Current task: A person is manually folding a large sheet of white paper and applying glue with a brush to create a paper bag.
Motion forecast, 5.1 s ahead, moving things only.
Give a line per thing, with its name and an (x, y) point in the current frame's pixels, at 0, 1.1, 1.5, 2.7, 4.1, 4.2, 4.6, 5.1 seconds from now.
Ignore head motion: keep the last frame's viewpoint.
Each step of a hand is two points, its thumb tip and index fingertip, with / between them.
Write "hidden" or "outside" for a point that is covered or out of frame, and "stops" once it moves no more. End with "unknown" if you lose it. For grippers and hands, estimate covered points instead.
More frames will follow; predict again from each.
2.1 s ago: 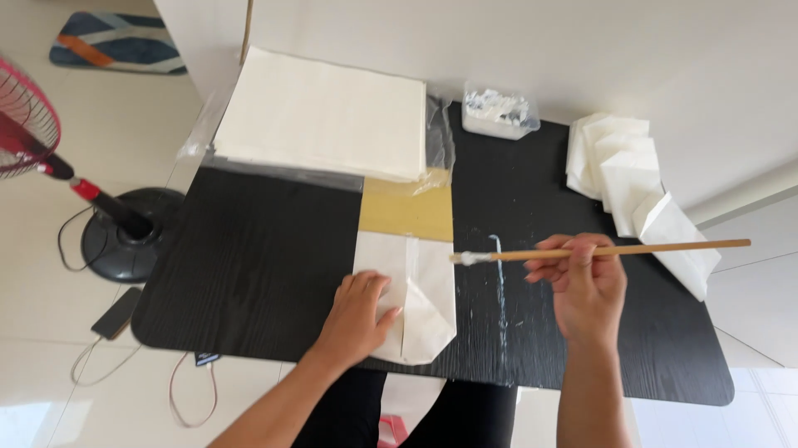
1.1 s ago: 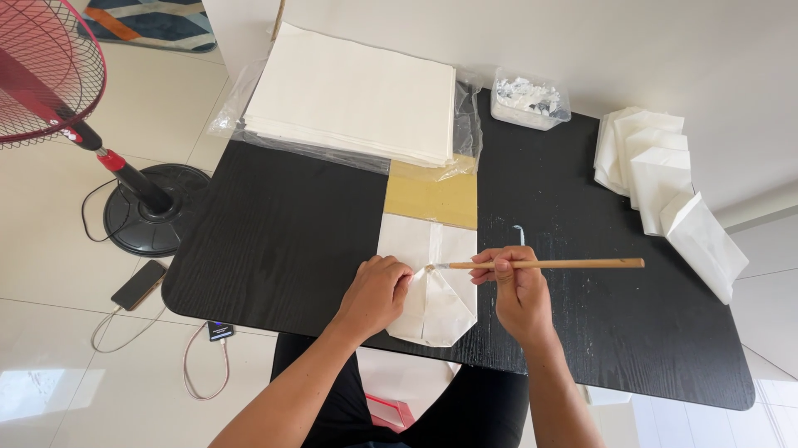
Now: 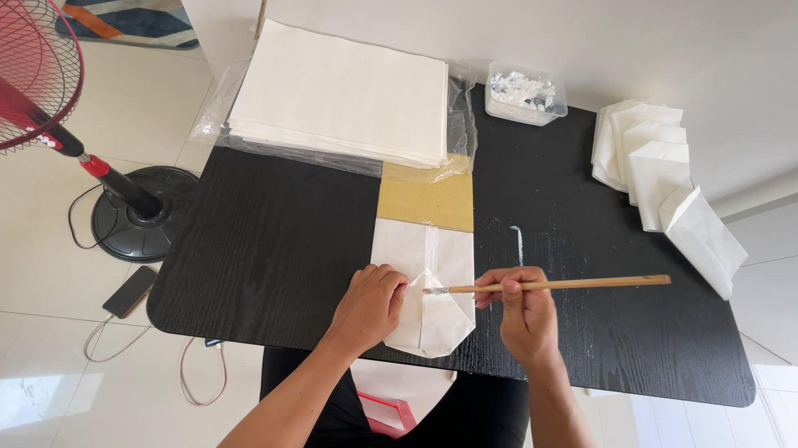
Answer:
wooden glue brush: (547, 285) (571, 338) (548, 329) (537, 327) (464, 367) (451, 365) (468, 365) (431, 363)
left hand: (403, 288)/(405, 292) (402, 287)/(406, 293) (403, 287)/(406, 294) (401, 288)/(406, 295) (452, 232)/(440, 270) (449, 236)/(439, 268) (442, 227)/(438, 262) (442, 227)/(436, 263)
right hand: (514, 279)/(500, 285) (529, 322)/(527, 317) (513, 313)/(507, 307) (488, 311)/(493, 312) (446, 350)/(446, 342) (432, 347)/(434, 335) (457, 361)/(459, 350) (413, 353)/(413, 336)

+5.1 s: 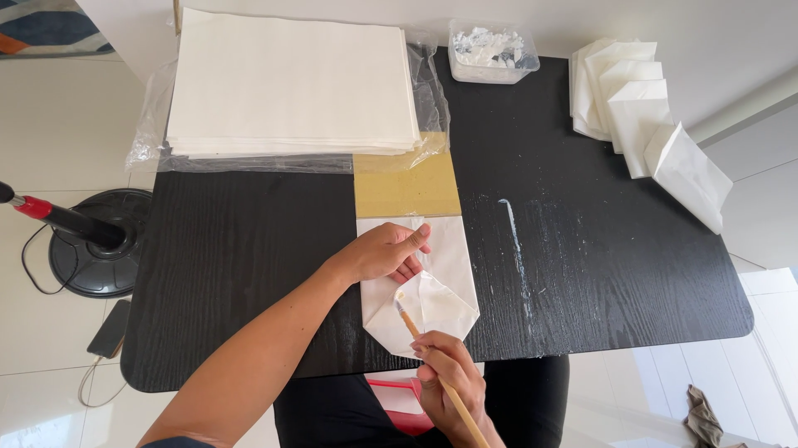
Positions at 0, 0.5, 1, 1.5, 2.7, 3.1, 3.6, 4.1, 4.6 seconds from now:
wooden glue brush: (444, 380) (463, 378) (517, 363) (558, 358) (464, 368) (455, 368) (455, 374) (457, 363) (513, 373)
left hand: (430, 226)/(429, 260) (430, 225)/(429, 260) (426, 223)/(428, 260) (423, 219)/(430, 260) (417, 211)/(429, 259) stops
right hand: (423, 375)/(419, 352) (444, 367)/(442, 348) (492, 347)/(481, 339) (540, 341)/(524, 334) (455, 370)/(448, 350) (441, 364)/(435, 346) (447, 376)/(439, 359) (449, 366)/(443, 352) (509, 367)/(490, 361)

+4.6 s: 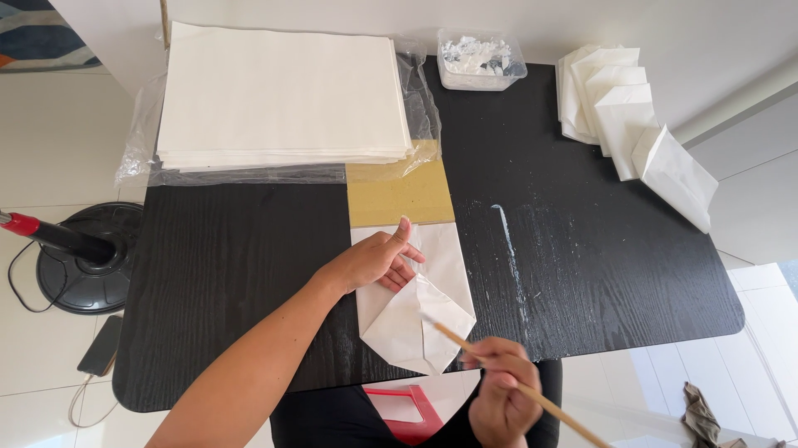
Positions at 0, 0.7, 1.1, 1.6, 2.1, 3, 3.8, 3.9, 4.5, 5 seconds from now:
wooden glue brush: (511, 380) (448, 383) (482, 380) (495, 379) (446, 385) (467, 372) (468, 370) (465, 380) (513, 381) (540, 380)
right hand: (507, 374)/(487, 367) (433, 376)/(422, 361) (469, 376)/(466, 362) (498, 393)/(482, 376) (439, 380)/(423, 369) (463, 379)/(452, 366) (465, 375)/(453, 362) (459, 380)/(447, 364) (502, 371)/(485, 370) (525, 362)/(512, 355)

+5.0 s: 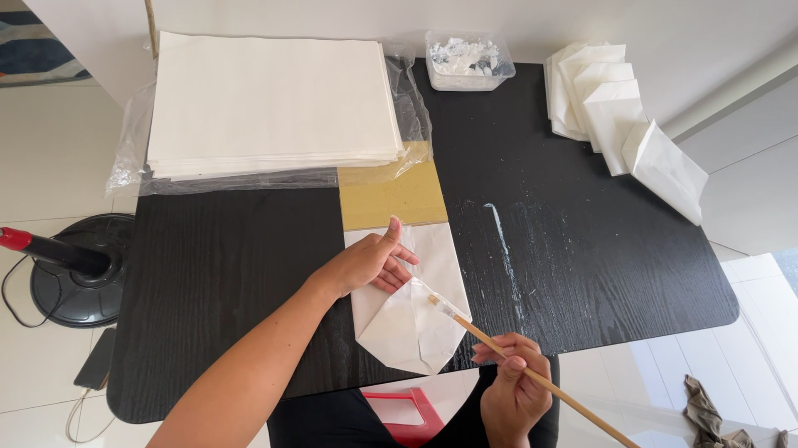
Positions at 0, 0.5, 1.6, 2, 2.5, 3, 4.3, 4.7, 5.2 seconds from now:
wooden glue brush: (534, 375) (462, 381) (454, 373) (465, 367) (458, 369) (456, 365) (576, 170) (532, 74) (524, 81)
partly folded white paper bag: (407, 296) (409, 298) (408, 297) (408, 298) (408, 296) (409, 295) (412, 296) (411, 273) (417, 283)
left hand: (398, 218)/(419, 267) (399, 219)/(420, 268) (399, 218)/(420, 269) (399, 220)/(420, 268) (398, 218)/(420, 268) (400, 220)/(419, 269) (420, 246)/(419, 272) (427, 275)/(423, 266) (425, 290)/(425, 260)
right hand: (518, 358)/(506, 351) (451, 392)/(446, 375) (447, 382)/(439, 365) (459, 376)/(453, 362) (450, 378)/(440, 364) (449, 372)/(436, 358) (549, 156)/(552, 152) (511, 70)/(510, 70) (503, 117)/(531, 102)

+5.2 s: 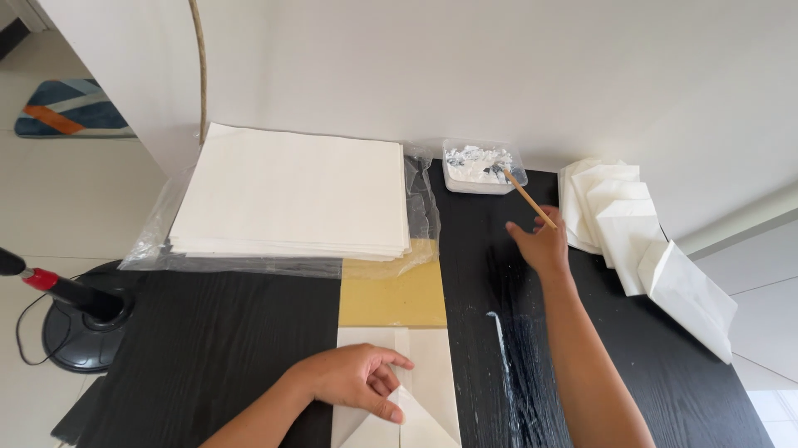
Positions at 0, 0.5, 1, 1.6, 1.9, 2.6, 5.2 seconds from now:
wooden glue brush: (529, 198) (526, 211) (526, 211) (526, 211) (526, 211) (526, 211) (558, 162)
partly folded white paper bag: (399, 401) (394, 422) (391, 420) (390, 430) (390, 421) (391, 408) hidden
left hand: (402, 417)/(413, 369) (381, 441)/(387, 372) outside/(393, 401) outside outside/(409, 440) outside/(422, 427) unknown
right hand: (510, 224)/(539, 212) outside/(416, 402) outside/(401, 430) outside outside outside/(406, 426) (570, 156)/(565, 156)

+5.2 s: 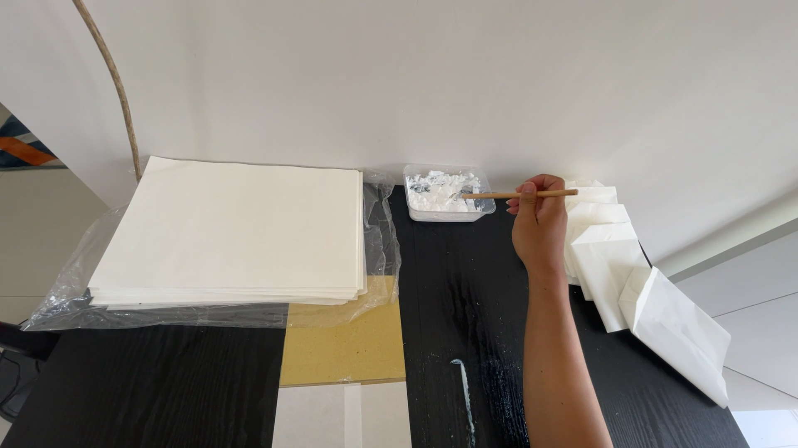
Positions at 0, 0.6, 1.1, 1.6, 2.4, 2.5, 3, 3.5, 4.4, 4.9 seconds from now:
wooden glue brush: (517, 194) (550, 194) (562, 331) outside outside outside outside outside outside outside
right hand: (535, 185)/(530, 184) (586, 180)/(575, 186) (657, 322)/(632, 324) outside outside outside outside outside outside outside

